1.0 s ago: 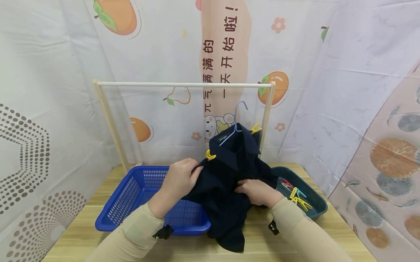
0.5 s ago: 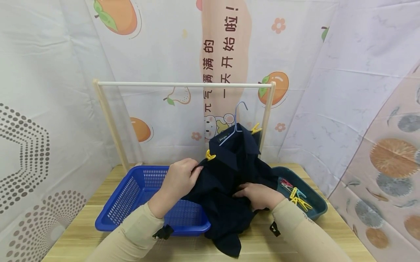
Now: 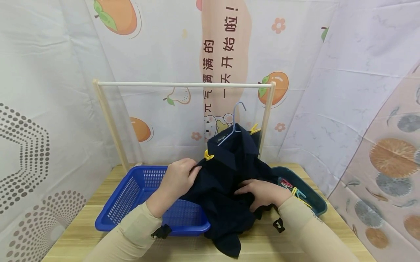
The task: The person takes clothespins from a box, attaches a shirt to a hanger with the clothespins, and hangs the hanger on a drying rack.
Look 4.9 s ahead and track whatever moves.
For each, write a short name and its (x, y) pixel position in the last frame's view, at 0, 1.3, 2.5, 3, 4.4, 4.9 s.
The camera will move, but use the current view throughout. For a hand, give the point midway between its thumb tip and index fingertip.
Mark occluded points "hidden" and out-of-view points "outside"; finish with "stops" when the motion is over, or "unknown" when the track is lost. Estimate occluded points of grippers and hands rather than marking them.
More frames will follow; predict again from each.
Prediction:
right hand: (243, 204) (255, 175) (268, 129) (270, 120) (263, 127) (263, 126)

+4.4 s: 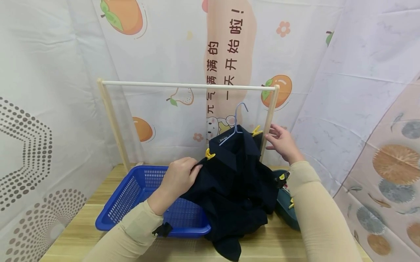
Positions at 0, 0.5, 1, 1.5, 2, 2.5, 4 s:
dark navy shirt: (234, 186) (234, 186) (233, 182) (232, 176) (230, 168) (232, 166) (238, 171)
light blue wire hanger: (236, 131) (236, 131) (234, 126) (234, 116) (229, 105) (231, 103) (246, 103)
yellow clothespin: (209, 154) (209, 154) (207, 150) (206, 140) (202, 129) (204, 126) (224, 125)
yellow clothespin: (257, 132) (257, 131) (256, 127) (257, 117) (253, 106) (253, 104) (262, 106)
left hand: (198, 168) (198, 168) (195, 164) (194, 153) (189, 143) (191, 140) (213, 137)

